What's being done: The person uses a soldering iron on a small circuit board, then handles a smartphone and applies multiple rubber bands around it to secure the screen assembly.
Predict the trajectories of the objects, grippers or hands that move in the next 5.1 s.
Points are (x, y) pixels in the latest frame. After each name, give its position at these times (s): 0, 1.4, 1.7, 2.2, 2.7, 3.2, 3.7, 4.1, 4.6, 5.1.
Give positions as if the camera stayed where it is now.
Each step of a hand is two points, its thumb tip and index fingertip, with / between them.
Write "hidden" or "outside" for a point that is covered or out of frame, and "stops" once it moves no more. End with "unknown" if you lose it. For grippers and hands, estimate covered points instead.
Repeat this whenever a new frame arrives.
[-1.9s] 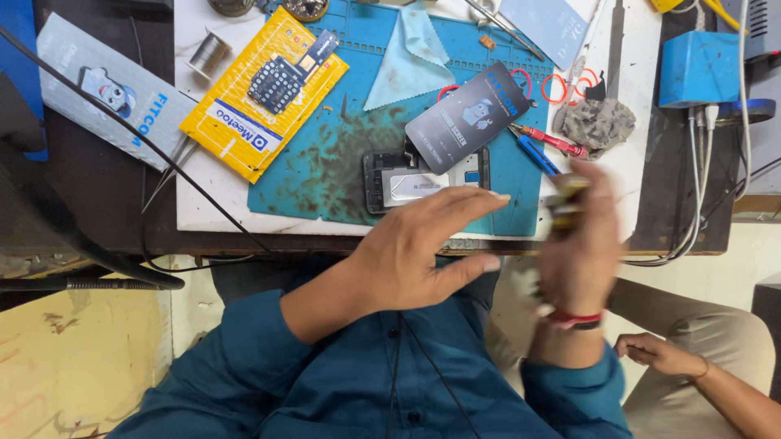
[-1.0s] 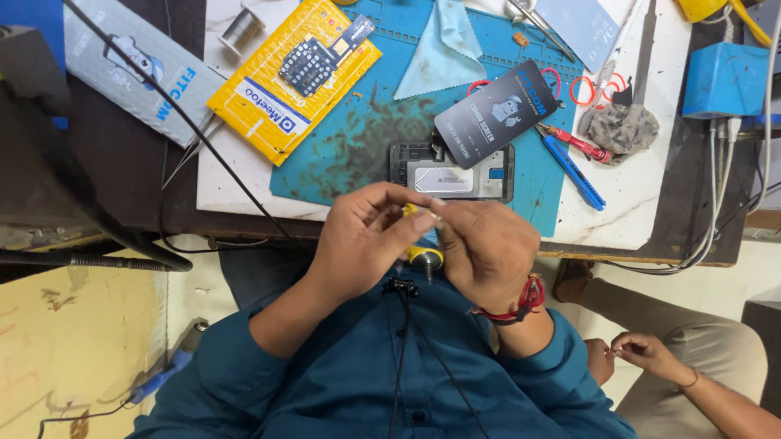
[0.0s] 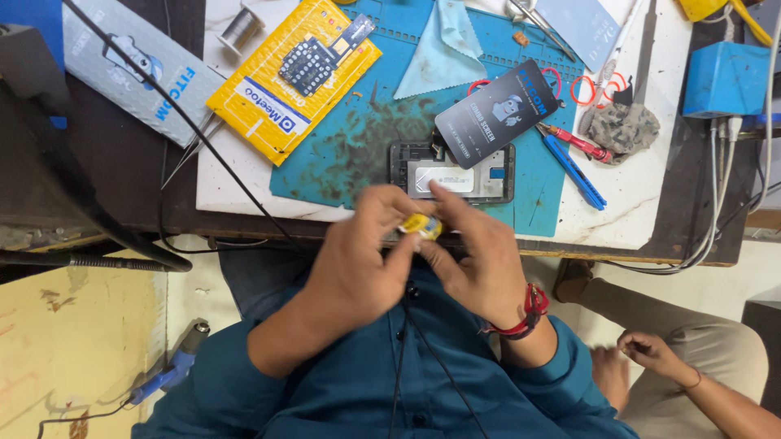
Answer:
yellow glue tube: (421, 227) (465, 235) (468, 207) (419, 164) (420, 158) (419, 158) (418, 158) (417, 164) (420, 178) (418, 192)
left hand: (417, 236)/(409, 203) (346, 179)/(354, 200) (331, 163)/(303, 117) (406, 219)/(377, 120) (408, 218)/(369, 114) (406, 216)/(363, 112) (407, 217)/(358, 110) (406, 217)/(354, 110) (408, 216)/(358, 112) (402, 214)/(395, 143)
right hand: (421, 244)/(433, 186) (449, 261)/(463, 214) (460, 221)/(468, 184) (416, 172)/(420, 145) (416, 167)/(418, 142) (413, 166)/(415, 148) (413, 165)/(415, 150) (413, 170)/(413, 156) (416, 184)/(414, 169) (415, 198)/(411, 188)

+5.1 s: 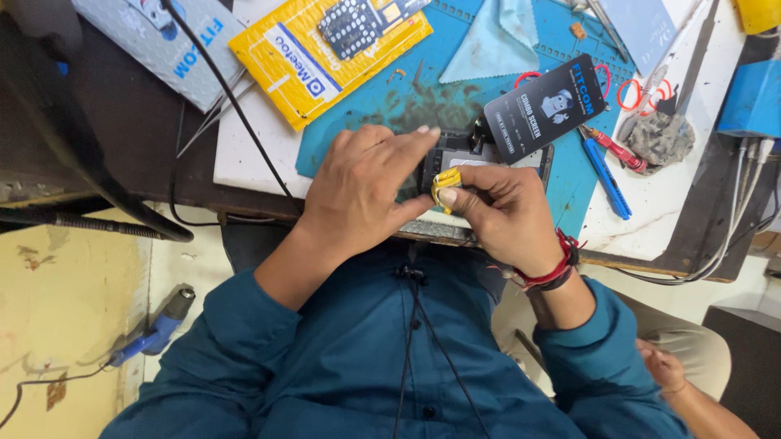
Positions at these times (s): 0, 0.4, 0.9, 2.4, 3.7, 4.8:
yellow glue tube: (447, 187) (444, 188) (463, 188) (550, 199) (609, 214) (449, 122)
black Fitcom replacement screen: (544, 109) (544, 109) (544, 109) (544, 109) (569, 105) (411, 169)
left hand: (426, 208)/(432, 132) (428, 208)/(435, 156) (433, 205)/(433, 158) (434, 200)/(432, 153) (545, 153)/(556, 49) (441, 211)/(424, 111)
right hand: (443, 194)/(438, 182) (443, 198)/(432, 183) (462, 200)/(452, 192) (548, 208)/(542, 200) (609, 221)/(608, 194) (450, 136)/(451, 117)

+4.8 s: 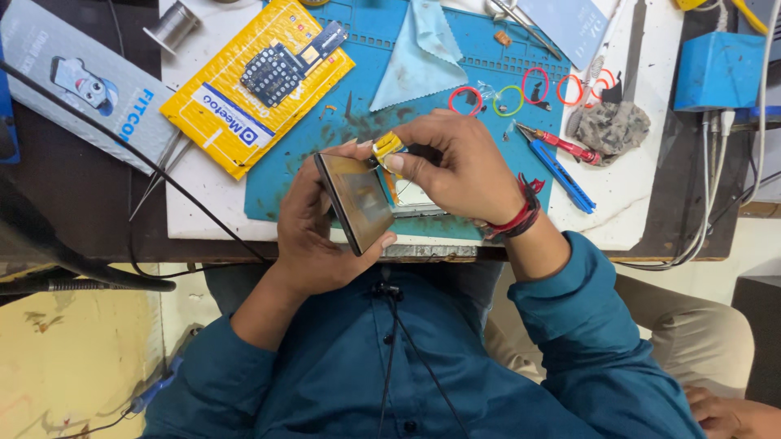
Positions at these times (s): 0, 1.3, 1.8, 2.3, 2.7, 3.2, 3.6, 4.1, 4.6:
yellow glue tube: (388, 150) (405, 146) (413, 151) (433, 154) (458, 157) (492, 161) (512, 163) (525, 166) (527, 175)
right hand: (390, 164)/(391, 145) (409, 160)/(404, 145) (416, 164)/(410, 146) (437, 165)/(433, 150) (462, 167)/(458, 153) (493, 170)/(490, 156) (511, 173)/(511, 156) (524, 175)/(522, 159) (527, 185)/(526, 168)

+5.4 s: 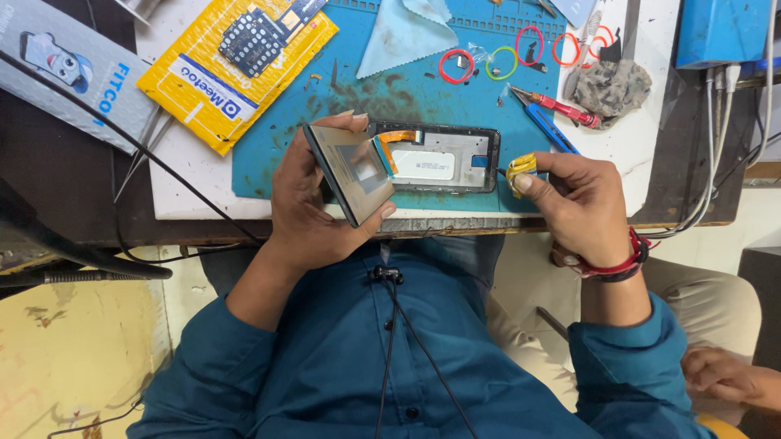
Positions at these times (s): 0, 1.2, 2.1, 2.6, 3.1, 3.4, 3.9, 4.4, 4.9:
yellow glue tube: (520, 172) (600, 118) stops
black Fitcom replacement screen: (350, 173) (368, 166) (395, 147) (388, 146) (385, 147) (442, 162) (453, 161) (464, 170) (360, 152)
left hand: (387, 206)/(349, 120) (395, 208)/(364, 123) (408, 196)/(375, 99) (404, 195)/(368, 96) (403, 195)/(361, 95) (430, 205)/(409, 95) (437, 205)/(440, 79) (446, 206)/(461, 85) (402, 208)/(381, 108)
right hand: (520, 181)/(518, 162) (607, 168)/(645, 130) (489, 204)/(537, 139) (495, 205)/(536, 151) (499, 207)/(522, 183) (492, 217)/(536, 189) (467, 206)/(456, 140) (471, 208)/(464, 145) (439, 190)/(412, 173)

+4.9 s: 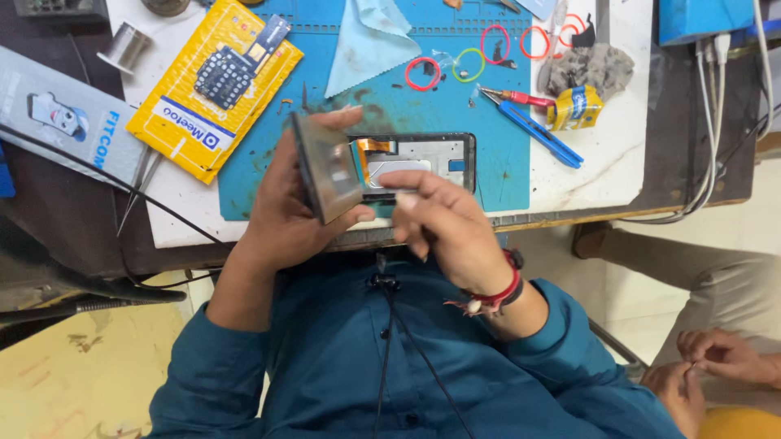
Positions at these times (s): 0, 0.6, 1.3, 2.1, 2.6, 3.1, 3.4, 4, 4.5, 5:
black phone body frame: (414, 166) (414, 166) hidden hidden hidden hidden hidden (401, 200) (375, 203) (374, 216)
black Fitcom replacement screen: (327, 167) (312, 191) (421, 176) (389, 170) (388, 170) (387, 170) (386, 170) (393, 199) (373, 201) (374, 215)
left hand: (375, 216)/(342, 124) (371, 223)/(334, 134) (417, 216)/(417, 112) (369, 228)/(344, 176) (371, 227)/(342, 177) (367, 223)/(342, 176) (366, 224)/(342, 175) (357, 202)/(357, 163) (325, 217)/(340, 202) (322, 231)/(334, 218)
right hand: (413, 196)/(389, 181) (391, 228)/(353, 204) (443, 219)/(425, 165) (412, 211)/(395, 161) (410, 213)/(393, 161) (414, 212)/(395, 162) (411, 211)/(393, 161) (412, 240)/(394, 188) (475, 194)/(453, 165) (447, 226)/(423, 219)

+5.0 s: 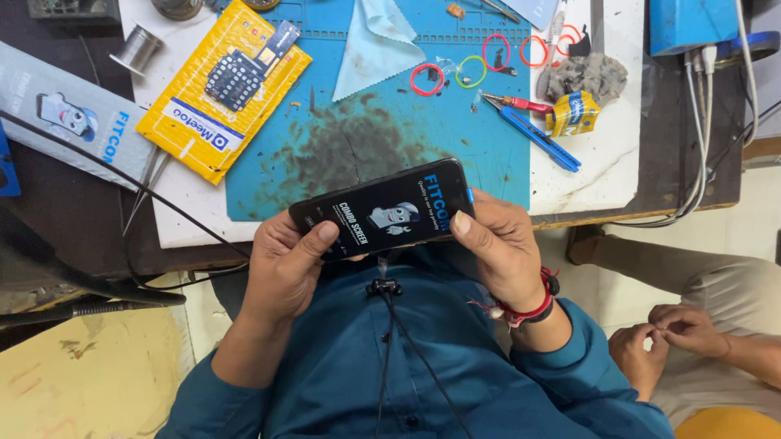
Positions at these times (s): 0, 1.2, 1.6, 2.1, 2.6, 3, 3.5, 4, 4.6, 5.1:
black phone body frame: (382, 212) (332, 221) (336, 252) (324, 219) (330, 229) (330, 227) (354, 222) (375, 246) (345, 240) (386, 224)
black Fitcom replacement screen: (382, 210) (332, 218) (337, 257) (329, 225) (335, 237) (335, 233) (357, 229) (376, 251) (344, 244) (386, 228)
light blue cleaning cloth: (375, 48) (359, 79) (354, 83) stops
pink rubber band: (495, 52) (495, 52) (495, 52) (495, 52) (497, 50) (509, 31) (402, 164) (468, 172) (385, 199) (423, 198)
left hand: (331, 226)/(342, 214) (287, 247)/(295, 234) (313, 265)/(318, 240) (332, 225)/(328, 202) (331, 232)/(332, 214) (333, 225)/(334, 209) (360, 216)/(368, 194) (366, 229)/(386, 203) (360, 232)/(374, 209) (400, 260)/(417, 232)
right hand: (455, 220)/(431, 214) (357, 63)/(370, 22) (370, 275)/(355, 231) (403, 225)/(399, 204) (506, 68)/(503, 60) (495, 65)/(505, 62) (418, 165)/(391, 141) (450, 183)/(458, 110) (441, 252)/(445, 250) (420, 231)/(388, 155)

